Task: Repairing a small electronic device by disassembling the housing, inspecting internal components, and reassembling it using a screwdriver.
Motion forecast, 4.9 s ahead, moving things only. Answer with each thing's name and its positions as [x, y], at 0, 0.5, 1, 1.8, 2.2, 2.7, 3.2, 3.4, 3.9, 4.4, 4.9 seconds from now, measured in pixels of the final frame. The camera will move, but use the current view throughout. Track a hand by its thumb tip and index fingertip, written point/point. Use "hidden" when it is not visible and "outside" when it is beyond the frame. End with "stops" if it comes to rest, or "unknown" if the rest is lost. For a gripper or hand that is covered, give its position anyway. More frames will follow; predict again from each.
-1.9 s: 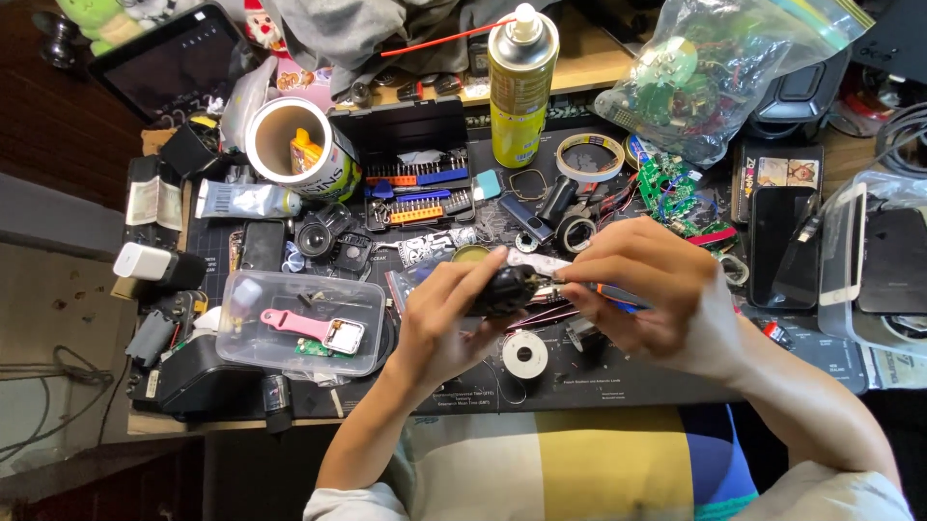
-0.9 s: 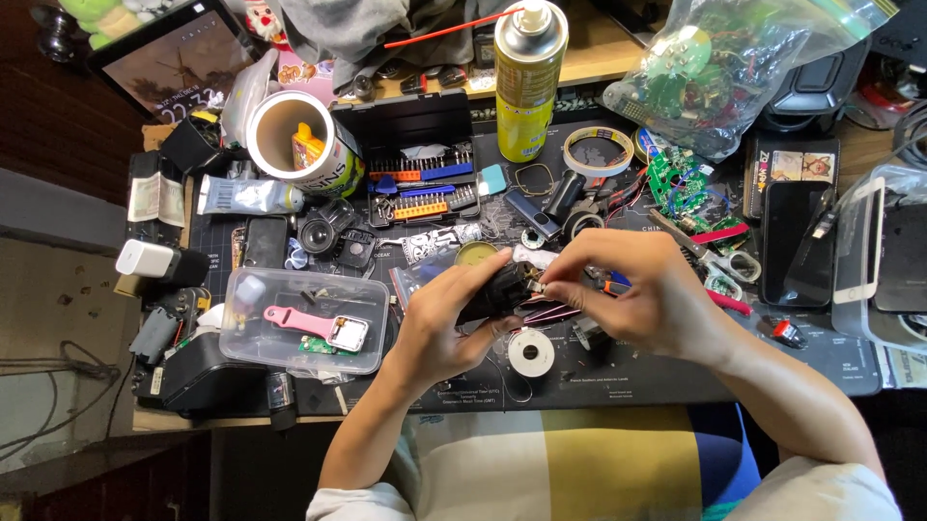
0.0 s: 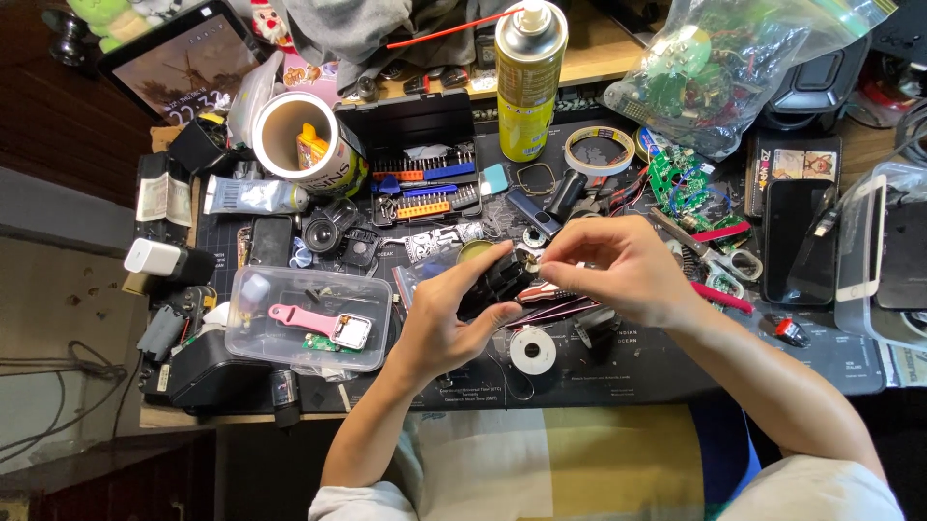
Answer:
black hair trimmer body: [497, 284] [494, 281] [500, 288] [499, 287] [500, 285] [494, 285] [473, 285] [483, 281] [504, 284] stops
left hand: [522, 303]/[510, 242] [516, 302]/[509, 244] [522, 313]/[516, 254] [521, 310]/[512, 247] [522, 309]/[513, 246] [514, 311]/[508, 250] [499, 308]/[481, 246] [501, 292]/[490, 240] [523, 307]/[514, 250] [529, 302]/[515, 251] [530, 298]/[516, 247]
right hand: [542, 276]/[541, 271] [538, 282]/[544, 270] [537, 285]/[537, 281] [536, 289]/[554, 269] [531, 286]/[538, 276] [547, 271]/[543, 261] [540, 282]/[539, 270] [547, 298]/[544, 280] [540, 288]/[544, 274] [540, 277]/[554, 267] [543, 265]/[560, 263]

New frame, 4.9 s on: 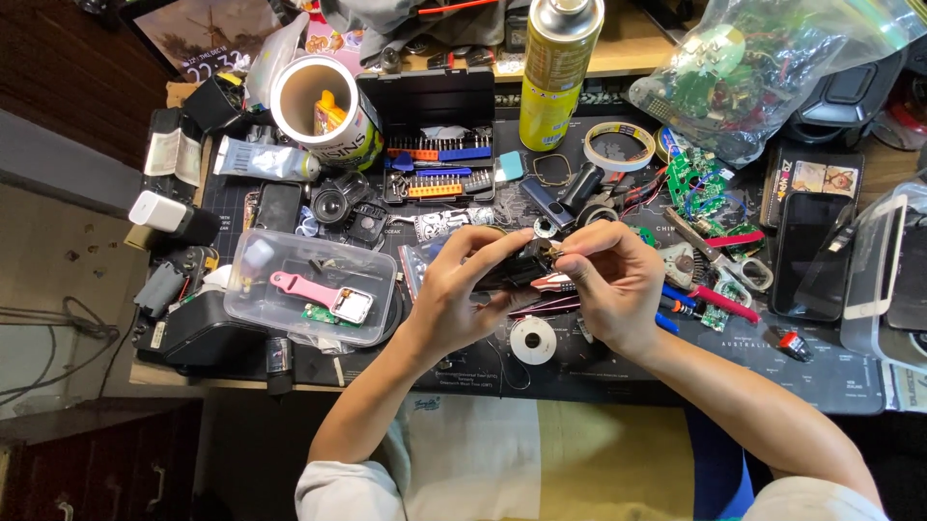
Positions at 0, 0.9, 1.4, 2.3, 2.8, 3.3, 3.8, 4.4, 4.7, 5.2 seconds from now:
black hair trimmer body: [517, 266] [514, 265] [507, 274] [453, 281] [470, 297] [494, 334] [487, 319] [492, 307] stops
orange and black screwdriver: [674, 304] [674, 304] [674, 304] [674, 304] [627, 289] [629, 273] [642, 336] [626, 329] [609, 336] [615, 346]
left hand: [538, 286]/[530, 232] [532, 288]/[525, 236] [523, 297]/[527, 239] [425, 257]/[480, 264] [477, 301]/[494, 292] [514, 363]/[522, 307] [508, 342]/[500, 293] [520, 329]/[501, 285] [518, 319]/[498, 278] [519, 319]/[500, 276]
right hand: [554, 254]/[571, 254] [551, 264]/[561, 260] [549, 270]/[553, 260] [652, 207]/[638, 199] [623, 296]/[614, 269] [641, 294]/[611, 260] [711, 343]/[716, 313] [677, 363]/[691, 320] [660, 387]/[680, 339] [648, 383]/[667, 352]

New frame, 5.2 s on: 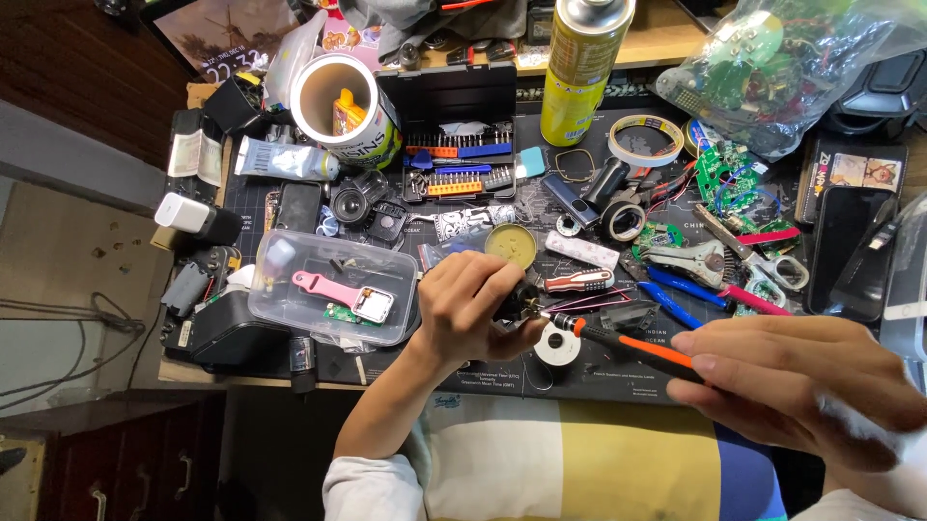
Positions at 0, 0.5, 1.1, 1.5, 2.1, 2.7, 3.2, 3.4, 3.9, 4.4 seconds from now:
right hand: [678, 391]/[699, 361] [652, 367]/[656, 332] [635, 367]/[648, 328] [638, 363]/[640, 322] [637, 363]/[638, 330] [637, 385]/[644, 334] [632, 378]/[648, 339] [652, 367]/[638, 352] [636, 385]/[643, 328] [635, 385]/[641, 349]

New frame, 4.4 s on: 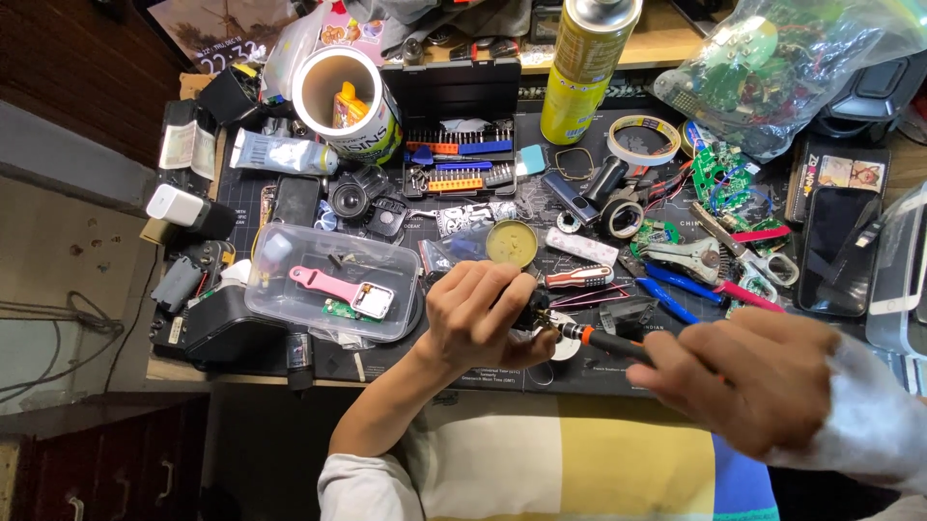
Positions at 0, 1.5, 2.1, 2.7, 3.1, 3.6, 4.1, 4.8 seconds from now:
black hair trimmer body: [527, 307] [527, 310] [478, 235] [485, 282] [480, 285] [498, 328] [457, 337] [206, 417]
orange and black screwdriver: [643, 353] [649, 356] [735, 222] [701, 202] [716, 195] [656, 233] [638, 232] [637, 240]
left hand: [555, 329]/[530, 286] [548, 332]/[528, 287] [482, 250]/[479, 177] [513, 313]/[503, 264] [498, 324]/[491, 263] [509, 366]/[509, 312] [458, 382]/[459, 293] [162, 450]/[161, 384]
right hand: [639, 379]/[646, 343] [627, 378]/[658, 347] [729, 236]/[744, 213] [705, 210]/[710, 198] [703, 203]/[739, 181] [647, 242]/[643, 187] [638, 238]/[622, 204] [349, 269]/[336, 268]

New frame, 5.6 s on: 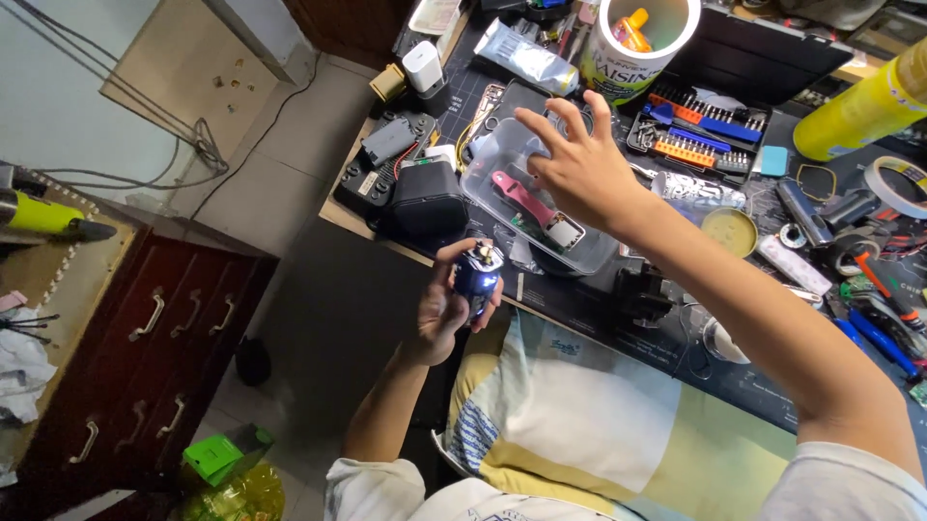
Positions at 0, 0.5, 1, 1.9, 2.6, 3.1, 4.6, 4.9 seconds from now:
black hair trimmer body: [477, 279] [510, 282] [517, 289] [503, 288] [498, 279] [512, 253] [573, 269] [573, 270]
left hand: [461, 303]/[480, 248] [515, 305]/[509, 259] [528, 301]/[516, 268] [511, 288]/[511, 257] [523, 285]/[501, 242] [537, 264]/[510, 221] [571, 279]/[565, 247] [575, 272]/[569, 246]
right hand: [535, 185]/[535, 173] [539, 182]/[535, 165] [532, 188]/[536, 175] [545, 187]/[538, 177] [549, 178]/[550, 173] [574, 213]/[583, 209] [601, 273]/[605, 273] [601, 271]/[604, 273]

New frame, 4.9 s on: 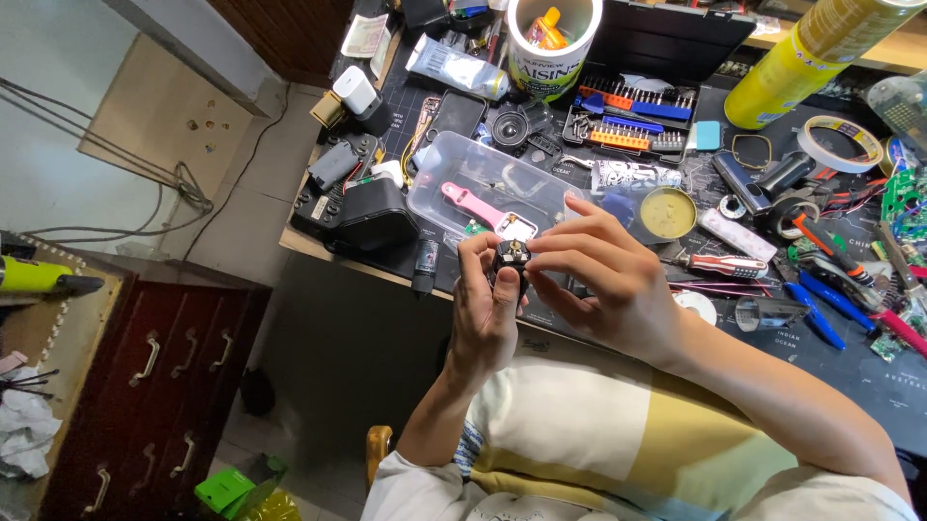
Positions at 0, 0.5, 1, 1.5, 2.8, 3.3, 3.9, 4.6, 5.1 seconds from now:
black hair trimmer body: [510, 271] [508, 272] [508, 282] [491, 310] [533, 284] [531, 278] [532, 269] [528, 262] [523, 256]
left hand: [507, 273]/[508, 248] [498, 273]/[505, 250] [487, 271]/[511, 254] [470, 268]/[511, 305] [501, 280]/[532, 256] [512, 278]/[516, 248] [513, 269]/[520, 244] [515, 259]/[520, 243] [514, 255]/[515, 236]
right hand: [528, 270]/[528, 272] [523, 275]/[526, 270] [524, 284]/[523, 255] [534, 305]/[530, 262] [541, 299]/[551, 282] [551, 267]/[546, 266] [549, 256]/[545, 262] [547, 261]/[542, 259] [539, 259]/[542, 247]

